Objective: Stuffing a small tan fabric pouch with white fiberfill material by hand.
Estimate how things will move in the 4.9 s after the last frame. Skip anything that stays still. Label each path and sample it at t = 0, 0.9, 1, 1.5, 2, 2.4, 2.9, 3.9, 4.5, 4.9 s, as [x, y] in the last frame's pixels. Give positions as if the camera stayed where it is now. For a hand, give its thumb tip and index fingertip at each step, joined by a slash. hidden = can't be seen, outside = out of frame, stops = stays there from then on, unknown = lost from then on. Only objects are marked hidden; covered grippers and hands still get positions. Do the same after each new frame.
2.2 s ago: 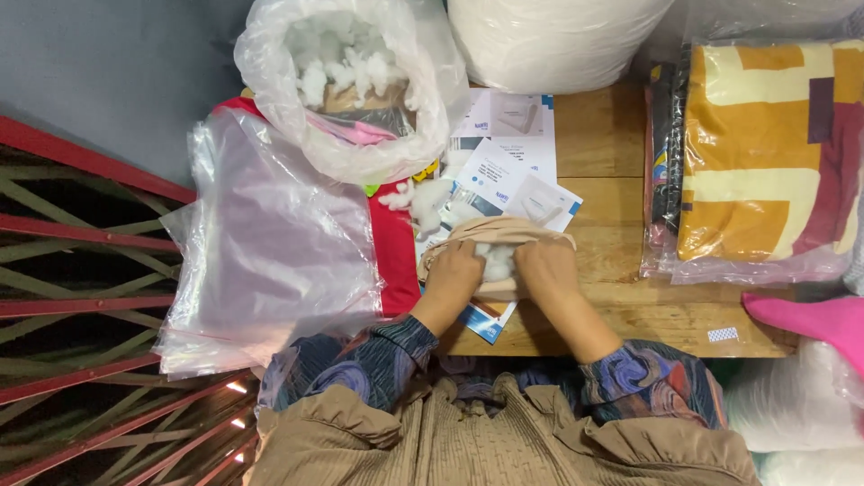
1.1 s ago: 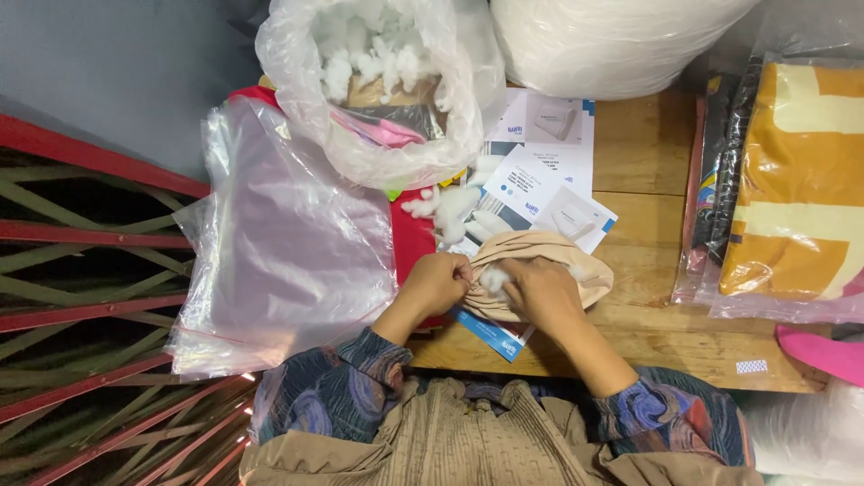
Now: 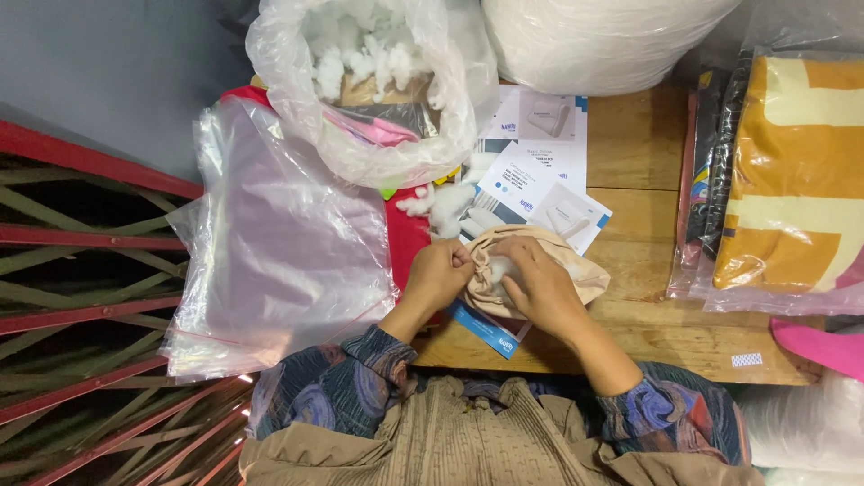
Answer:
tan fabric pouch: [532, 270] [534, 274] [534, 274] [538, 274] [521, 281] [521, 273] [512, 263] [510, 269] stops
left hand: [471, 271]/[469, 271] [476, 265]/[479, 267] [477, 267]/[481, 267] [484, 274]/[490, 268] [484, 262]/[489, 252] [495, 273]/[499, 272] [487, 286]/[485, 262] [495, 274]/[486, 268] [486, 280]/[484, 243] [486, 294]/[485, 268]
right hand: [504, 283]/[489, 251] [502, 277]/[501, 266] [506, 269]/[497, 265] [498, 284]/[505, 273] [540, 288]/[538, 271] [542, 297]/[537, 274] [536, 270]/[528, 244] [533, 280]/[525, 244] [520, 263]/[525, 254] [500, 294]/[500, 274]

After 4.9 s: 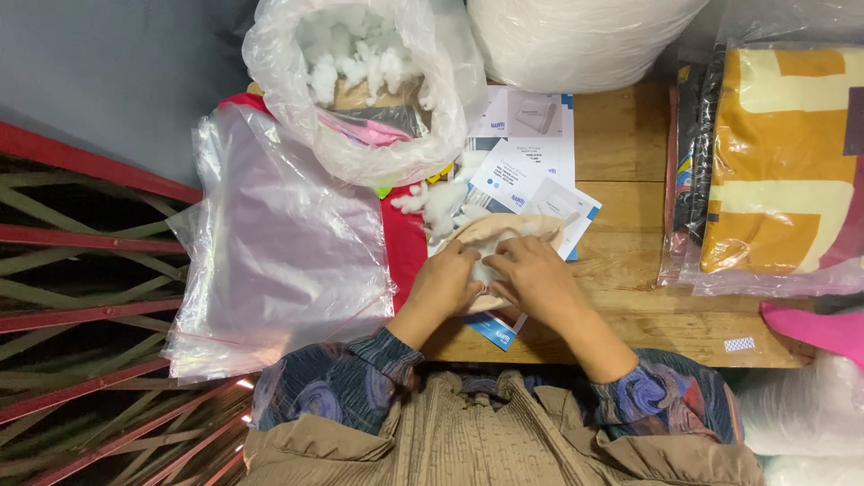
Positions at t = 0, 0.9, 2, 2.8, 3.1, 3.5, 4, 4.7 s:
tan fabric pouch: [497, 259] [496, 257] [497, 256] [492, 261] [490, 258] [496, 259] [475, 266] [481, 273]
loose white fiberfill clump: [440, 201] [440, 201] [440, 201] [440, 201] [440, 201] [440, 201] [437, 198] [473, 220]
left hand: [480, 285]/[479, 260] [470, 265]/[469, 249] [485, 292]/[488, 274] [504, 279]/[504, 251] [496, 276]/[489, 265] [472, 270]/[469, 267] [453, 227]/[452, 215] [454, 221]/[456, 216]
right hand: [493, 284]/[492, 264] [494, 270]/[490, 245] [516, 276]/[509, 262] [554, 236]/[548, 222] [508, 263]/[504, 256] [527, 254]/[522, 250] [505, 243]/[503, 232] [493, 208]/[489, 200]

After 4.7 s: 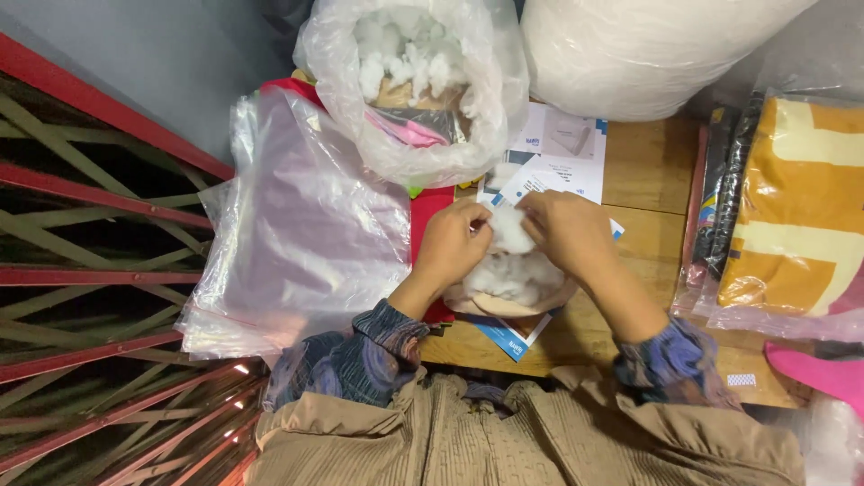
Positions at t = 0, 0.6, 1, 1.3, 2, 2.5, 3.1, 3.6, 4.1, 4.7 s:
tan fabric pouch: [509, 281] [524, 270] [523, 267] [519, 268] [523, 269] [519, 270] [518, 270] [519, 271] stops
left hand: [488, 227]/[490, 222] [496, 270]/[503, 263] [516, 285]/[515, 285] [498, 279]/[497, 281] [507, 289]/[505, 284] [517, 284]/[519, 270] [523, 282]/[524, 276] [528, 275]/[528, 266] [514, 282]/[513, 282] [508, 257]/[504, 243]
right hand: [530, 219]/[525, 210] [534, 282]/[534, 273] [540, 287]/[538, 279] [524, 296]/[524, 273] [544, 294]/[540, 283] [584, 267]/[584, 255] [580, 274]/[572, 258] [579, 265]/[577, 245] [543, 272]/[538, 272] [557, 281]/[563, 246]

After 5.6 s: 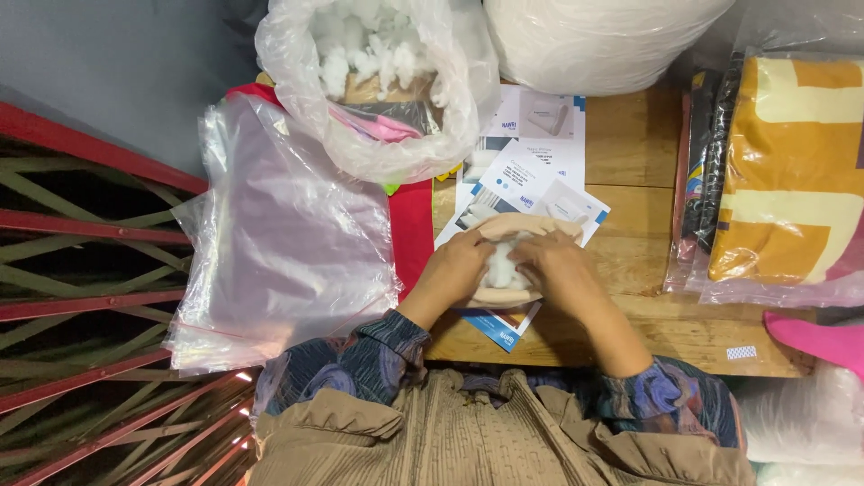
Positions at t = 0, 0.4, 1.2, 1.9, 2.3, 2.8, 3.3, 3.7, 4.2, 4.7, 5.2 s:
large white fiberfill bunch: [373, 53] [373, 53] [373, 53] [373, 53] [373, 53] [373, 53] [373, 53] [373, 53] [373, 53] [382, 53] [409, 77]
left hand: [485, 268]/[489, 255] [495, 280]/[497, 255] [484, 274]/[486, 270] [490, 263]/[489, 267] [508, 276]/[499, 256] [483, 255]/[485, 261] [498, 271]/[504, 249] [487, 263]/[486, 266] [450, 164]/[447, 144] [358, 39]/[340, 44] [399, 39]/[385, 41]
right hand: [523, 270]/[518, 261] [543, 294]/[529, 265] [531, 256]/[525, 253] [525, 287]/[508, 266] [520, 253]/[519, 258] [544, 249]/[541, 246] [526, 285]/[520, 270] [538, 251]/[538, 253] [468, 195]/[460, 176] [391, 25]/[429, 27] [395, 45]/[400, 36]

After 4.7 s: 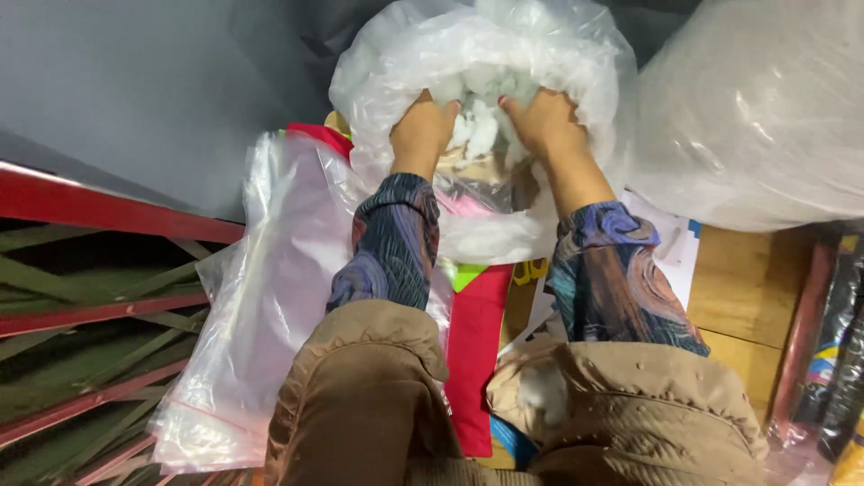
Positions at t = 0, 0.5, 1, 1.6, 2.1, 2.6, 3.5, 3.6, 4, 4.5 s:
tan fabric pouch: [529, 385] [529, 385] [529, 385] [529, 385] [529, 385] [529, 385] [529, 385] [529, 385] [574, 392] [580, 378]
large white fiberfill bunch: [478, 121] [500, 152] [508, 211] [469, 195] stops
small white fiberfill tuft: hidden hidden hidden [476, 260] [488, 286] [611, 458] [605, 432] [606, 424] [584, 421] hidden
left hand: [455, 101]/[429, 97] [501, 109]/[480, 103] [501, 208]/[467, 166] [477, 304]/[474, 277] [470, 285]/[463, 273] [594, 447]/[591, 420] [597, 447]/[607, 407] [589, 421]/[594, 412] [556, 420]/[566, 398] [575, 442]/[584, 419]
right hand: [501, 97]/[539, 104] [497, 117]/[504, 107] [550, 200]/[546, 178] [491, 301]/[484, 266] [513, 304]/[516, 267] [624, 477]/[616, 456] [624, 440]/[614, 422] [623, 438]/[615, 428] [625, 443]/[610, 423] [585, 435]/[583, 396]

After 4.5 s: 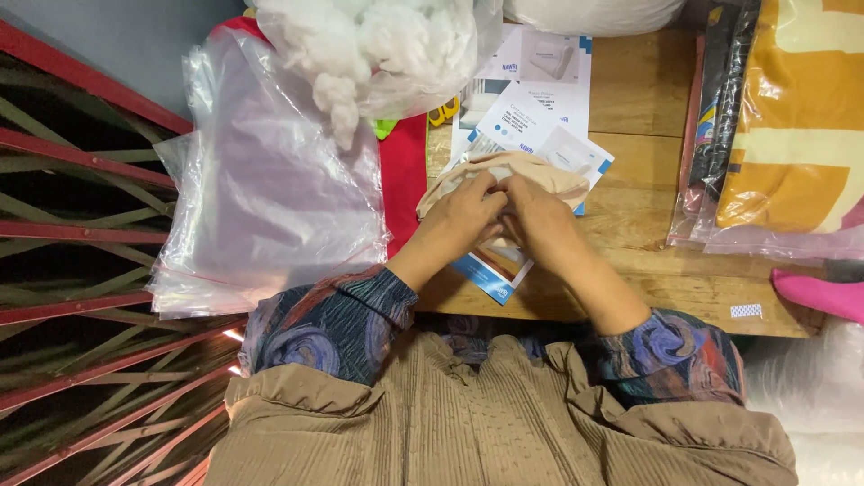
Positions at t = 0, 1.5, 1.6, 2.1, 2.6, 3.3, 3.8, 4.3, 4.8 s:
left hand: [498, 232]/[499, 206] [462, 211]/[466, 211] [468, 216]/[473, 206] [496, 222]/[502, 201] [483, 223]/[485, 203] [480, 213]/[476, 207] [489, 223]/[491, 192] [501, 217]/[510, 200] [526, 215]/[522, 200]
right hand: [502, 219]/[494, 187] [519, 215]/[523, 210] [524, 225]/[524, 211] [520, 232]/[514, 221] [515, 208]/[516, 210] [529, 209]/[526, 215] [530, 220]/[535, 203] [532, 238]/[520, 207] [585, 208]/[575, 201]

